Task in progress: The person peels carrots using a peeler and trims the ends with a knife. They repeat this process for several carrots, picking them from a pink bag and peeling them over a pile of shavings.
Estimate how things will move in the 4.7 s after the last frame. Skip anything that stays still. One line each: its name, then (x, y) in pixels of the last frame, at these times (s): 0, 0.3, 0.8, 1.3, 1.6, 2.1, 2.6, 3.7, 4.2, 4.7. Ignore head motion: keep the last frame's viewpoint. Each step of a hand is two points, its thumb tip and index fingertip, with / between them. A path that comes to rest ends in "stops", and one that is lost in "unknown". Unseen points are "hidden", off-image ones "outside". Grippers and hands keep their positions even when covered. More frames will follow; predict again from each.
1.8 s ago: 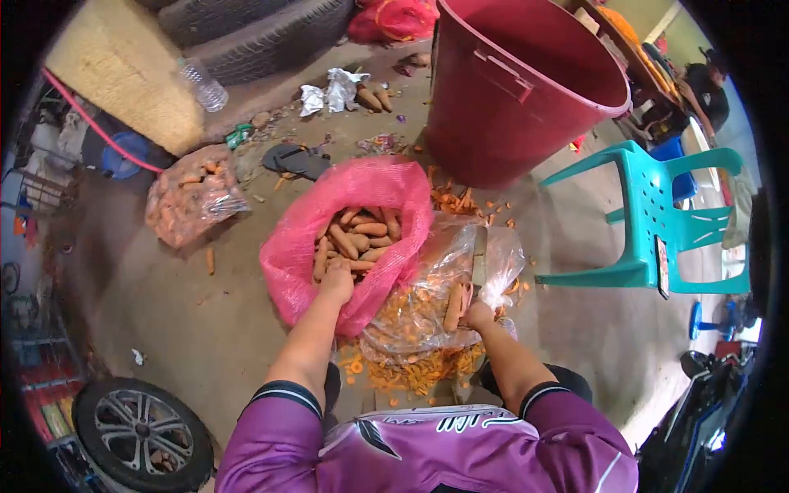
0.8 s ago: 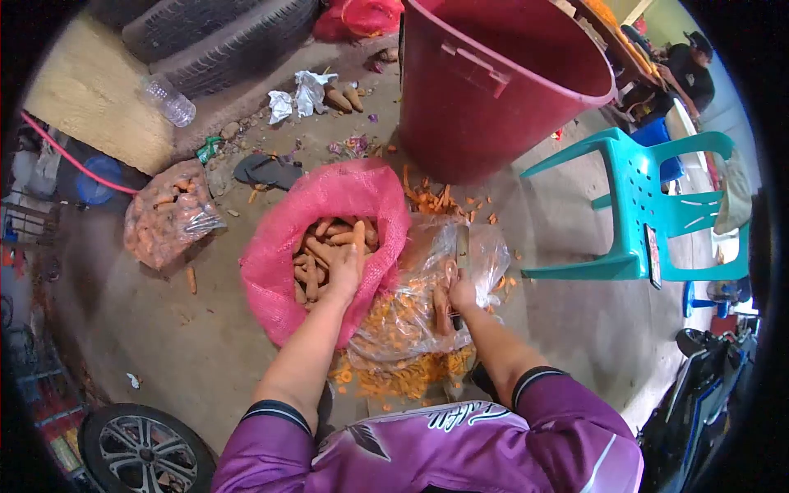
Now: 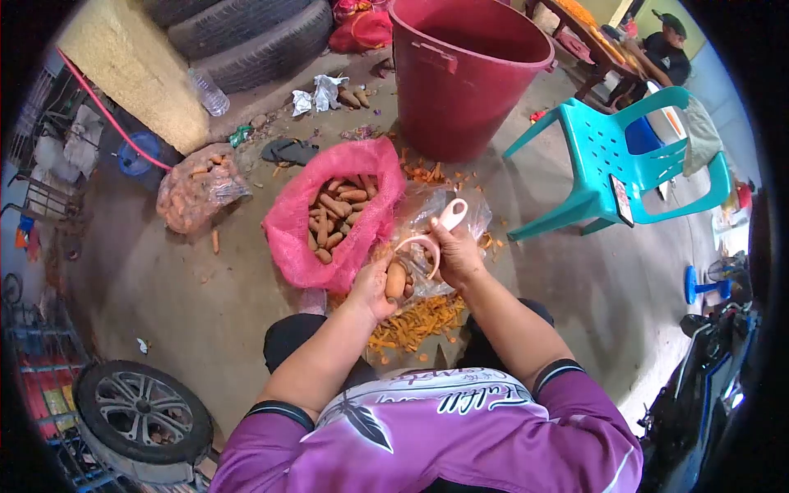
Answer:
pink Y-shaped peeler: (434, 237) (412, 255) (455, 195) (435, 212) (454, 195) (414, 239) (423, 231) (459, 197) (424, 232) (420, 242)
carrot: (396, 279) (394, 257) (400, 249) (404, 251) (394, 243) (398, 237) (398, 244) (406, 248) (400, 244) (401, 241)
left hand: (390, 251)/(408, 253) (386, 252)/(402, 254) (391, 234)/(411, 245) (396, 237)/(412, 247) (386, 230)/(401, 240) (388, 232)/(404, 232) (389, 234)/(404, 241) (395, 235)/(411, 248) (389, 235)/(406, 241) (391, 233)/(408, 239)
right hand: (434, 217)/(431, 222) (404, 254)/(402, 253) (451, 184)/(449, 188) (433, 202)/(431, 201) (456, 179)/(452, 183) (410, 229)/(405, 224) (423, 221)/(418, 217) (456, 187)/(456, 187) (422, 223)/(417, 220) (420, 230)/(414, 226)

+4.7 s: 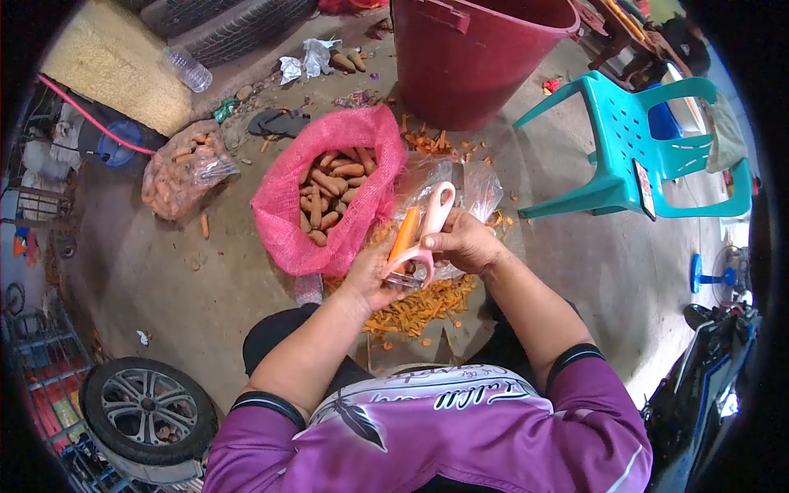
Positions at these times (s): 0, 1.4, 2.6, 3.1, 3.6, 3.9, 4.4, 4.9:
pink Y-shaped peeler: (427, 235) (466, 185) (428, 234) (433, 227) (473, 185) (462, 190) (468, 191) (472, 190)
carrot: (403, 240) (415, 255) (407, 248) (399, 251) (408, 258) (413, 260) (418, 259) (420, 253)
left hand: (392, 231)/(413, 238) (404, 239)/(422, 248) (398, 237)/(417, 241) (392, 231)/(414, 239) (402, 238)/(427, 246) (408, 242)/(427, 254) (423, 255)/(427, 245) (426, 269)/(419, 243)
right hand: (428, 236)/(420, 226) (467, 176)/(466, 177) (429, 237)/(424, 228) (436, 231)/(428, 225) (472, 178)/(469, 177) (464, 183)/(461, 182) (470, 185)/(467, 183) (470, 184)/(468, 184)

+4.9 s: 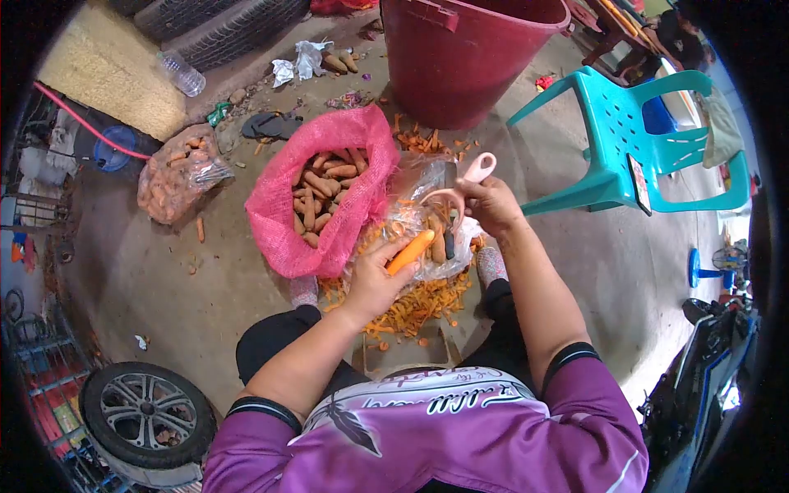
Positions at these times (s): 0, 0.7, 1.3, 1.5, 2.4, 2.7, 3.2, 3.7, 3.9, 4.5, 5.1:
pink Y-shaped peeler: (461, 189) (459, 192) (453, 196) (459, 189) (454, 192) (451, 197) (454, 194) (456, 206) (428, 280) (463, 288) (433, 220)
carrot: (409, 253) (410, 252) (408, 251) (407, 249) (412, 260) (408, 262) (402, 263) (396, 263) (389, 256) (400, 272) (400, 261)
left hand: (416, 268)/(408, 242) (403, 267)/(406, 243) (416, 268)/(412, 242) (415, 266)/(412, 241) (409, 260)/(421, 243) (405, 253)/(419, 240) (400, 247)/(422, 246) (395, 250)/(414, 244) (390, 248)/(392, 228) (408, 289)/(404, 260) (411, 271)/(406, 260)
right hand: (459, 182)/(458, 182) (457, 186)/(454, 187) (454, 185)/(448, 184) (462, 181)/(455, 182) (461, 184)/(452, 183) (456, 187)/(449, 187) (457, 184)/(454, 182) (459, 189)/(456, 188) (422, 249)/(413, 252) (441, 242)/(436, 240) (430, 198)/(427, 202)

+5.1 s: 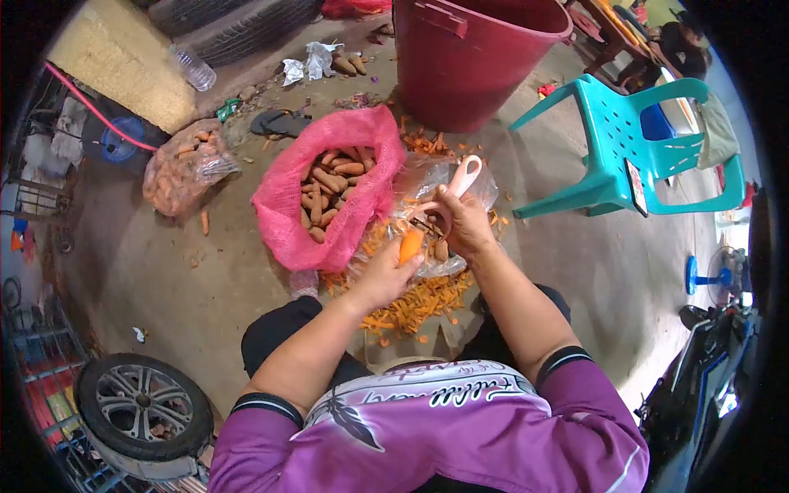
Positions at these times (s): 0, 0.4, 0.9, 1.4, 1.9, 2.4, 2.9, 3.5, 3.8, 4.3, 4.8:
pink Y-shaped peeler: (449, 197) (418, 221) (422, 222) (422, 222) (422, 222) (422, 222) (422, 222) (422, 222) (422, 222) (419, 225) (419, 194)
black-handled knife: (459, 213) (459, 213) (442, 169) (416, 129) (366, 151) (389, 171) (382, 221) (396, 231) (386, 226) (371, 231) (371, 231)
carrot: (409, 248) (380, 241) (377, 234) (389, 238) (395, 251) (399, 255) (403, 276) (391, 266) (367, 257) (361, 250) (371, 263)
left hand: (420, 257)/(414, 248) (392, 247)/(390, 243) (385, 237)/(386, 234) (398, 237)/(401, 242) (408, 251)/(410, 260) (413, 259)/(412, 263) (411, 284)/(408, 290) (400, 282)/(389, 267) (378, 254)/(382, 247) (363, 242)/(368, 229) (386, 257)/(381, 241)
right hand: (439, 189)/(436, 193) (429, 224)/(436, 227) (445, 229)/(460, 221) (453, 197)/(448, 199) (416, 263)/(423, 236) (413, 272)/(422, 234) (413, 291)/(415, 265) (395, 247)/(404, 262) (401, 230)/(410, 232) (416, 249)/(421, 242) (410, 195)/(412, 219)

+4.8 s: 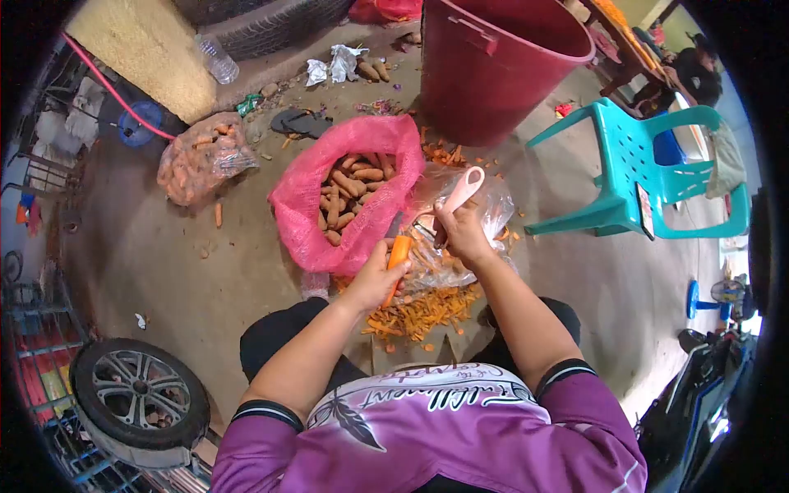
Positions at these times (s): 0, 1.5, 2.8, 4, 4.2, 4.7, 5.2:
pink Y-shaped peeler: (449, 206) (444, 248) (505, 227) (508, 221) (500, 231) (484, 226) (472, 213)
carrot: (394, 269) (405, 264) (437, 284) (437, 258) (496, 103) hidden hidden
left hand: (409, 264)/(405, 248) (429, 270)/(417, 249) (451, 298)/(440, 275) (452, 254)/(450, 235) (503, 92)/(506, 85) (366, 163)/(367, 170) (348, 180)/(341, 182)
right hand: (437, 206)/(436, 229) (434, 268)/(433, 258) (480, 217)/(475, 222) (496, 212)/(494, 216) (486, 225)/(484, 225) (471, 240)/(476, 243) (464, 233)/(465, 239)

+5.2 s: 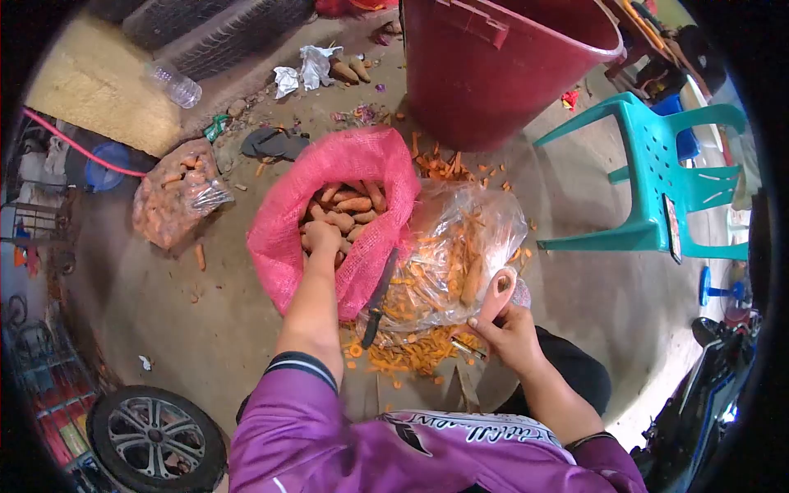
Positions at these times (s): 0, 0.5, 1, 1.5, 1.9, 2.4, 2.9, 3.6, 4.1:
pink Y-shaped peeler: (486, 311) (494, 331) (460, 383) (466, 347) (492, 324) (484, 314) (481, 343) (523, 309) (535, 275)
carrot: hidden (356, 283) (378, 369) (426, 345) (360, 343) (396, 325) (443, 338) (448, 347) (452, 360)
carrot: hidden (353, 265) (402, 361) (440, 368) (456, 336) (450, 332) hidden hidden hidden
left hand: (329, 218)/(322, 220) (317, 275)/(330, 266) (394, 368)/(407, 345) (438, 355)/(434, 329) (348, 306)/(370, 311) (419, 322)/(391, 288) (434, 329)/(459, 332) (438, 343)/(461, 344) (436, 354)/(463, 357)
right hand: (474, 319)/(475, 322) (481, 341)/(473, 320) (466, 386)/(445, 361) (451, 354)/(444, 330) (484, 312)/(477, 296) (465, 310)/(465, 299) (480, 319)/(476, 321) (526, 291)/(517, 294) (539, 259)/(529, 262)

